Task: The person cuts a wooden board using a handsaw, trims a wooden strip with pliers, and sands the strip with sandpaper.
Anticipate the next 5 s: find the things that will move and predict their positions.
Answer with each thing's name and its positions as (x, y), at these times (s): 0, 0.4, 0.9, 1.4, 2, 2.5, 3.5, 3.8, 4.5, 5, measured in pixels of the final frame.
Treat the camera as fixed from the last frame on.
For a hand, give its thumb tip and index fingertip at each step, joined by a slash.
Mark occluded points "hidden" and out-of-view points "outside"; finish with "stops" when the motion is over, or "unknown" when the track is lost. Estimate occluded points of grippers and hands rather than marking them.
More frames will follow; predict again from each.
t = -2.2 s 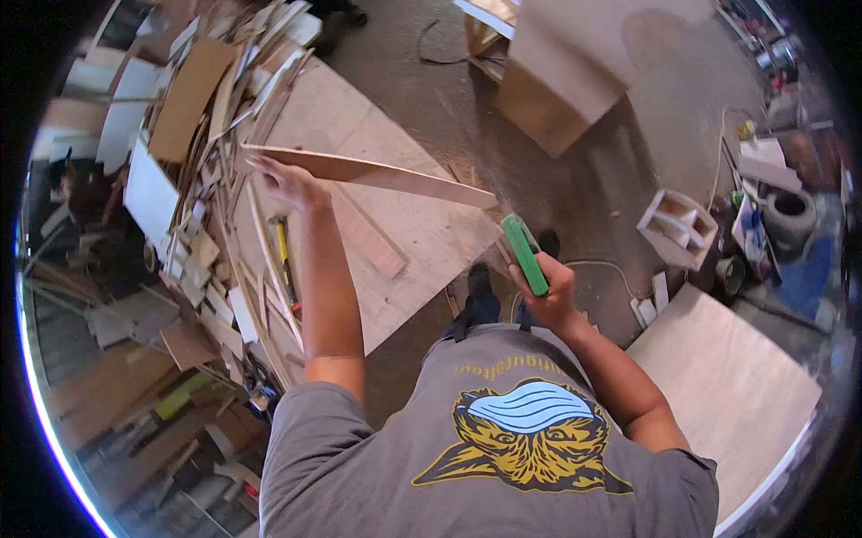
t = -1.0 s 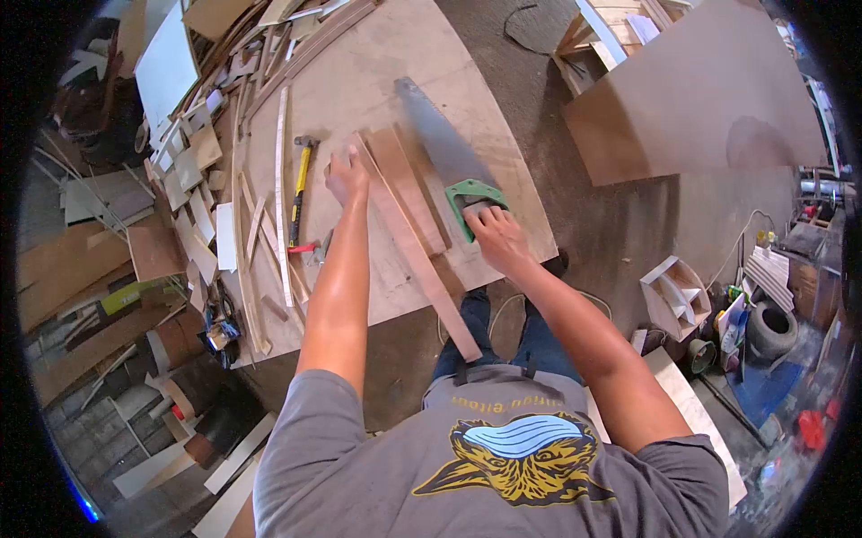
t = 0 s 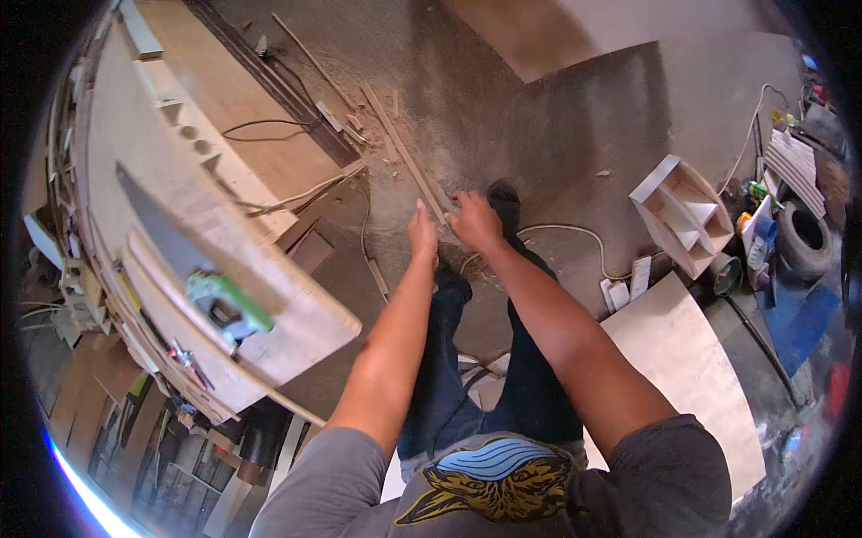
pale narrow wooden strip: (407, 159) (405, 152) (399, 146) (397, 139) (445, 168) (233, 413) (230, 520) (224, 500) (206, 500) (191, 493)
left hand: (420, 199)/(426, 205) (416, 203)/(422, 211) (429, 188)/(424, 191) (430, 187)/(424, 190) (443, 208)/(458, 218) (222, 466)/(246, 474) outside (222, 537)/(217, 531) (205, 522)/(201, 516) (189, 510)/(187, 504)
right hand: (450, 216)/(457, 198) (436, 217)/(443, 206) (432, 206)/(440, 196) (432, 198)/(437, 196) (456, 241)/(464, 242) (245, 493)/(210, 491) outside/(224, 537) (230, 504)/(211, 498) (224, 464)/(207, 454) (208, 409)/(204, 403)

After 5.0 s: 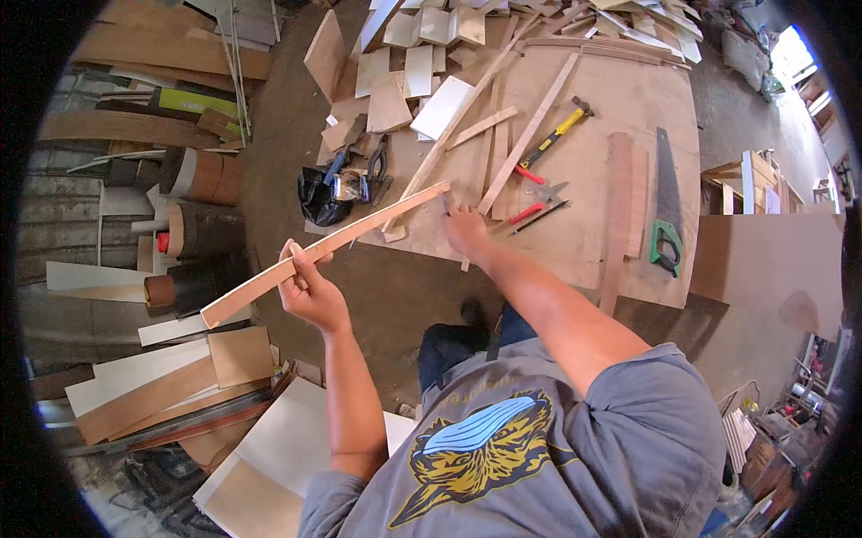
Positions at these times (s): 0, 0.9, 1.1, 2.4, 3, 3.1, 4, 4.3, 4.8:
pale narrow wooden strip: (330, 243) (254, 278) (266, 262) (237, 215) (245, 206) (247, 209) (249, 205) (261, 200) (258, 189)
small brown sandpaper stick: (447, 206) (320, 219) (329, 209) (370, 187) (354, 175) (374, 180) (383, 184) (401, 182) (388, 183)
left hand: (294, 253)/(293, 241) (186, 302)/(235, 247) (191, 289)/(245, 233) (171, 219)/(222, 183) (170, 209)/(221, 180) (168, 211)/(220, 181) (162, 206)/(216, 177) (166, 197)/(224, 176) (163, 191)/(224, 169)
right hand: (450, 227)/(446, 218) (327, 249)/(321, 228) (334, 241)/(332, 219) (361, 200)/(365, 182) (352, 200)/(355, 181) (365, 199)/(369, 182) (375, 198)/(377, 182) (394, 200)/(398, 187) (383, 199)/(384, 183)

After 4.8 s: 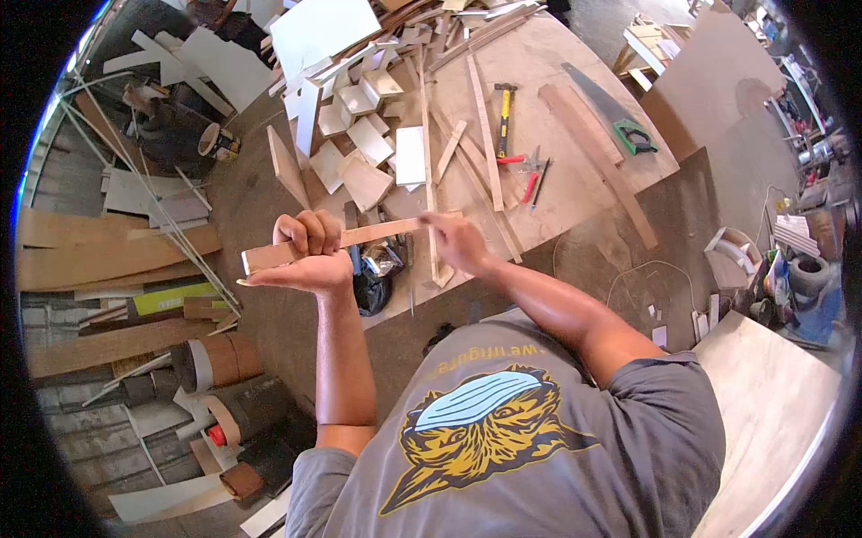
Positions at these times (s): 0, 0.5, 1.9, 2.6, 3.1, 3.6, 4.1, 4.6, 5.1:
pale narrow wooden strip: (353, 237) (331, 258) (364, 194) (351, 197) (345, 196) (344, 189) (349, 192) (343, 198) (340, 193)
small brown sandpaper stick: (424, 219) (397, 231) (435, 206) (448, 209) (456, 209) (416, 202) (451, 209) (455, 210) (460, 216)
left hand: (241, 287)/(299, 245) (242, 312)/(294, 268) (305, 205)/(330, 178) (320, 182)/(349, 195) (314, 182)/(341, 198) (312, 174)/(342, 189) (308, 176)/(340, 191) (296, 182)/(327, 200) (304, 172)/(322, 191)
right hand: (434, 228)/(425, 217) (404, 241)/(395, 227) (445, 218)/(440, 206) (446, 213)/(442, 205) (456, 219)/(452, 211) (431, 213)/(423, 197) (455, 216)/(452, 206) (458, 217)/(452, 207) (463, 219)/(461, 214)

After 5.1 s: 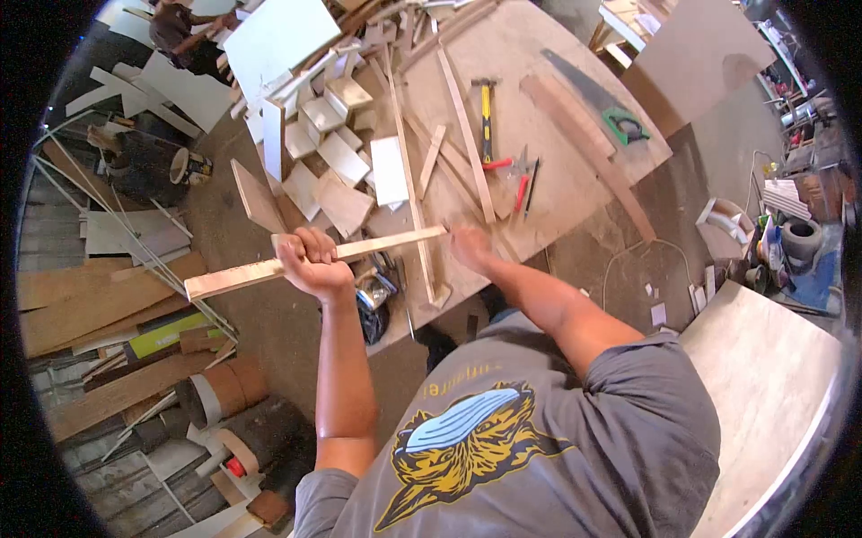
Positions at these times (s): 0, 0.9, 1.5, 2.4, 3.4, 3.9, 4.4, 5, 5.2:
pale narrow wooden strip: (319, 257) (316, 266) (314, 274) (322, 294) (363, 299) (395, 294) (412, 287) (423, 259) (422, 256)
small brown sandpaper stick: (450, 231) (444, 244) (424, 243) (443, 244) (460, 215) (428, 166) (418, 197) (444, 218) (444, 218)
left hand: (274, 243)/(299, 256) (307, 241)/(328, 264) (309, 249)/(326, 269) (291, 285)/(307, 300) (298, 330)/(326, 336) (390, 339)/(414, 344) (405, 260)/(416, 284) (431, 243)/(418, 264) (430, 238)/(418, 257)
right hand: (453, 235)/(450, 228) (443, 255)/(441, 252) (433, 250)/(424, 240) (447, 250)/(437, 243) (458, 212)/(453, 218) (425, 186)/(419, 192) (416, 209)/(414, 218) (507, 186)/(528, 174) (515, 180)/(526, 178)

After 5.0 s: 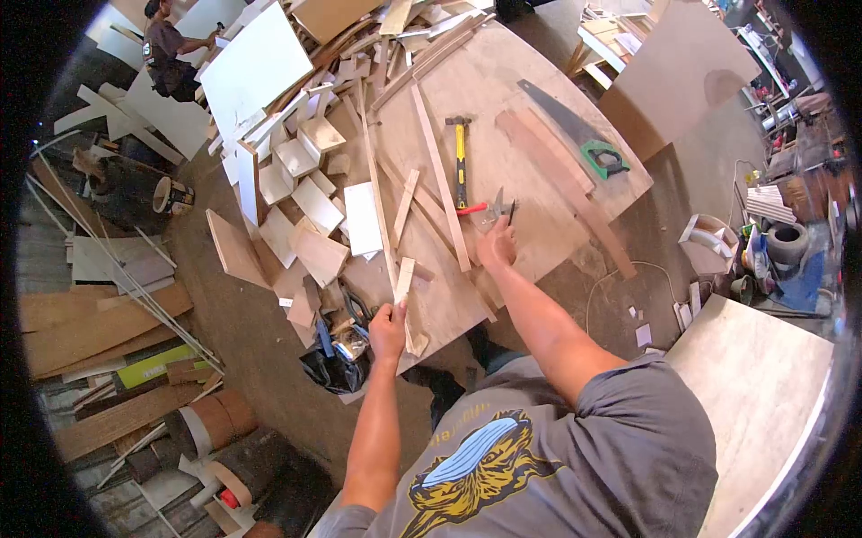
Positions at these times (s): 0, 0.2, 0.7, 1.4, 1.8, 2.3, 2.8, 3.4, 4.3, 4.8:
pale narrow wooden strip: (397, 316) (397, 314) (372, 336) (393, 424) (390, 456) (377, 470) (371, 473) (358, 469) (369, 462) (363, 444)
red-handled snips: (492, 211) (489, 214) (484, 210) (433, 349) (424, 386) (407, 428) (406, 442) (395, 430) (367, 426) (352, 412)
left hand: (404, 301)/(393, 320) (404, 296)/(393, 313) (370, 291)/(375, 285) (408, 417)/(409, 402) (404, 461)/(401, 434) (380, 459)/(377, 420) (388, 460)/(394, 446) (318, 440)/(353, 447) (340, 438)/(375, 437) (334, 414)/(369, 412)
right hand: (482, 232)/(504, 219) (490, 226)/(502, 223) (502, 228)/(505, 214) (405, 382)/(414, 354) (420, 395)/(406, 393) (392, 460)/(417, 417) (386, 481)/(409, 425) (376, 476)/(390, 442) (352, 466)/(374, 432) (337, 454)/(359, 423)

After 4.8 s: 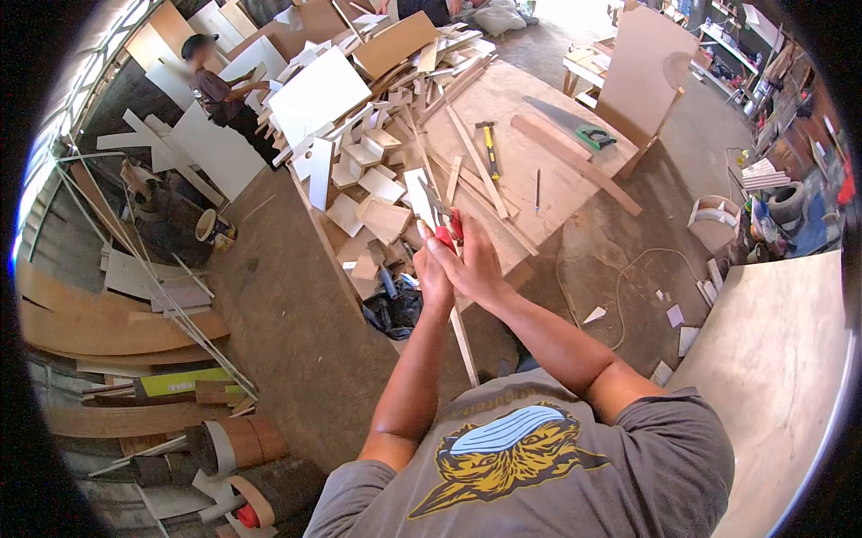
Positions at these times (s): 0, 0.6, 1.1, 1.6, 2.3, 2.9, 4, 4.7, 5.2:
pale narrow wooden strip: (444, 282) (433, 285) (427, 292) (407, 281) (371, 233) (403, 239) (385, 262) (346, 227) (331, 237)
small brown sandpaper stick: hidden hidden hidden hidden hidden hidden hidden (455, 165) (420, 191)
red-handled snips: (443, 221) (446, 222) (449, 220) (488, 229) (496, 194) (490, 178) (506, 191) stops
left hand: (426, 230)/(452, 245) (412, 223)/(436, 252) (411, 232)/(431, 264) (379, 229)/(400, 242) (239, 256)/(256, 258) (339, 258)/(353, 257) (363, 263)/(360, 268) (326, 214)/(332, 224) (330, 224)/(341, 222)
right hand: (432, 239)/(452, 216) (438, 245)/(467, 205) (443, 239)/(470, 208) (483, 240)/(495, 234) (495, 198)/(489, 205) (497, 177)/(479, 188) (472, 213)/(478, 202) (460, 174)/(459, 169) (429, 198)/(430, 191)

